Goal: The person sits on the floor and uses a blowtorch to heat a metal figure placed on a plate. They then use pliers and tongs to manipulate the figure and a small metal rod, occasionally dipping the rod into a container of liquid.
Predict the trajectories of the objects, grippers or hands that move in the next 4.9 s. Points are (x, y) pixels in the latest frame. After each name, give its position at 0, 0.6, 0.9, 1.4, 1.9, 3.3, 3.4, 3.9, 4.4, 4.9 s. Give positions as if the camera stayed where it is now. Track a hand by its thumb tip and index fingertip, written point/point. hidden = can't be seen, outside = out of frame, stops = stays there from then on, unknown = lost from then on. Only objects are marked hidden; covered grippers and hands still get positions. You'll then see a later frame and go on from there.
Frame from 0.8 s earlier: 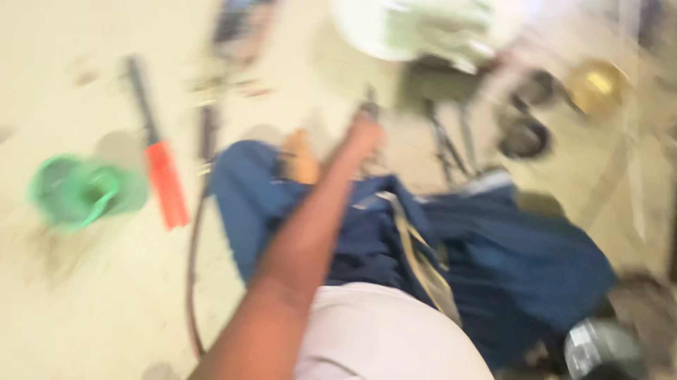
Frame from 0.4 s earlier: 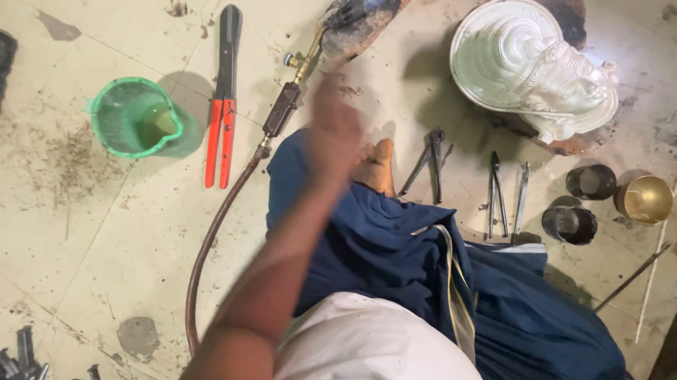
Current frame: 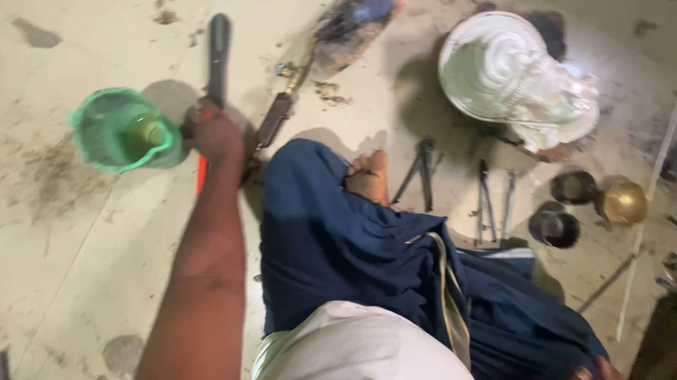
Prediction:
red-handled long tongs: (214, 103) (251, 101) (523, 235) outside outside (528, 333) (531, 303) (541, 222) (535, 219) (545, 222)
small black pliers: (421, 169) (421, 169) (421, 169) (426, 174) (451, 177) (466, 142) (467, 138) (470, 132) (471, 133) (476, 132)
left hand: (231, 118)/(195, 90) (294, 125)/(264, 97) (571, 298)/(522, 213) (415, 180)/(407, 172) (442, 194)/(446, 194) (465, 152)/(456, 150) (466, 152)/(454, 154) (473, 141)/(457, 148) stops

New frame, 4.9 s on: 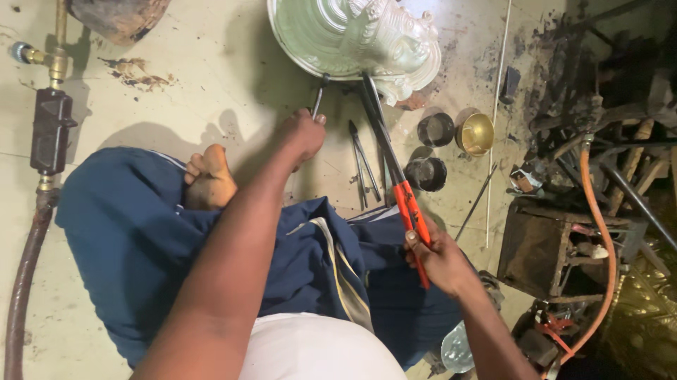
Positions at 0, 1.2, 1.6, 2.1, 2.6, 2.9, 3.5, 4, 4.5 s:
red-handled long tongs: (399, 179) (397, 181) (391, 185) (438, 290) outside outside outside outside outside
small black pliers: (318, 100) (319, 102) (316, 101) (409, 158) (447, 353) (416, 334) (415, 328) (420, 331) (420, 334)
silver deity face figure: (354, 40) (363, 54) (356, 31) (475, 111) (524, 348) (475, 326) (473, 323) (476, 326) (478, 329)
left hand: (321, 114)/(308, 121) (327, 120)/(318, 126) (319, 116)/(309, 118) (398, 196)/(385, 194) (431, 360)/(430, 349) (407, 355)/(402, 337) (402, 343)/(401, 330) (409, 346)/(407, 336) (407, 349)/(406, 338)
right hand: (408, 235)/(405, 230) (398, 239)/(399, 244) (396, 248)/(394, 231) (413, 364)/(415, 336) outside outside outside outside outside

